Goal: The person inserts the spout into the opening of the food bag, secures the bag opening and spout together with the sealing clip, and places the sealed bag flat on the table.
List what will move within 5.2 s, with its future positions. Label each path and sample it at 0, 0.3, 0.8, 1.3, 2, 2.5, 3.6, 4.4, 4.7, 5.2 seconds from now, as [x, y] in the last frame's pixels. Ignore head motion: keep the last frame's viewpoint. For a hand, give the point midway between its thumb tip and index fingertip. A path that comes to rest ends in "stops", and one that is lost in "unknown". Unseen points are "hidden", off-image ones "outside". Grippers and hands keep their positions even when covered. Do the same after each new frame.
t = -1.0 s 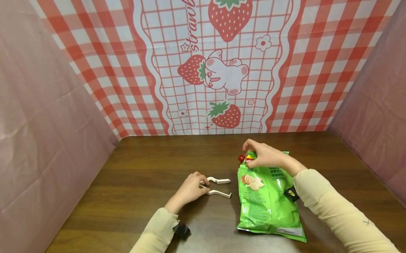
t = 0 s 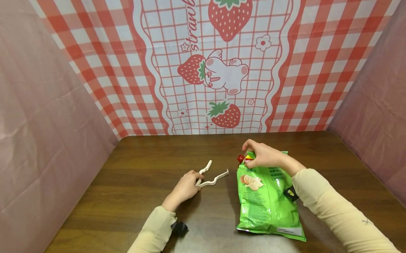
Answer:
white sealing clip: [209, 176] [211, 174] [217, 166] [228, 167] [236, 166] [239, 166] [242, 161] stops
left hand: [206, 182] [207, 182] [215, 179] [225, 181] [233, 180] [236, 178] [239, 172] [242, 168] stops

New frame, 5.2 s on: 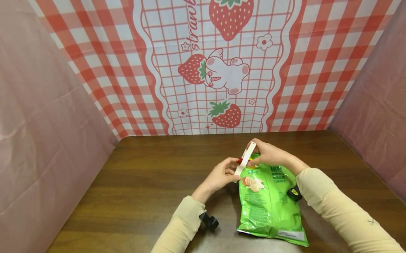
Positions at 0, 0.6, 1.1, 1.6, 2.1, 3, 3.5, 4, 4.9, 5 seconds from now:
right hand: [250, 157] [250, 147] [250, 148] [248, 152] [251, 156] [248, 156] [248, 160] [249, 159] [252, 154] [252, 154]

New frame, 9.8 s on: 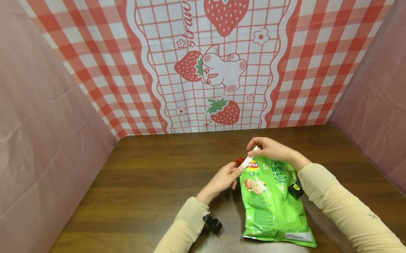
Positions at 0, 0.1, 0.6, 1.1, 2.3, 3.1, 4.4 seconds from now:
white sealing clip: [246, 162] [246, 162] [246, 161] [246, 160] [245, 161] [236, 158] [225, 154]
green chip bag: [274, 200] [274, 200] [273, 199] [272, 200] [270, 200] [261, 193] [251, 185]
red-capped spout: [240, 161] [240, 161] [239, 161] [239, 160] [237, 161] [229, 159] [219, 155]
left hand: [246, 168] [247, 171] [246, 174] [247, 172] [244, 173] [236, 171] [227, 166]
right hand: [251, 152] [251, 152] [255, 151] [257, 152] [258, 152] [269, 151] [262, 171]

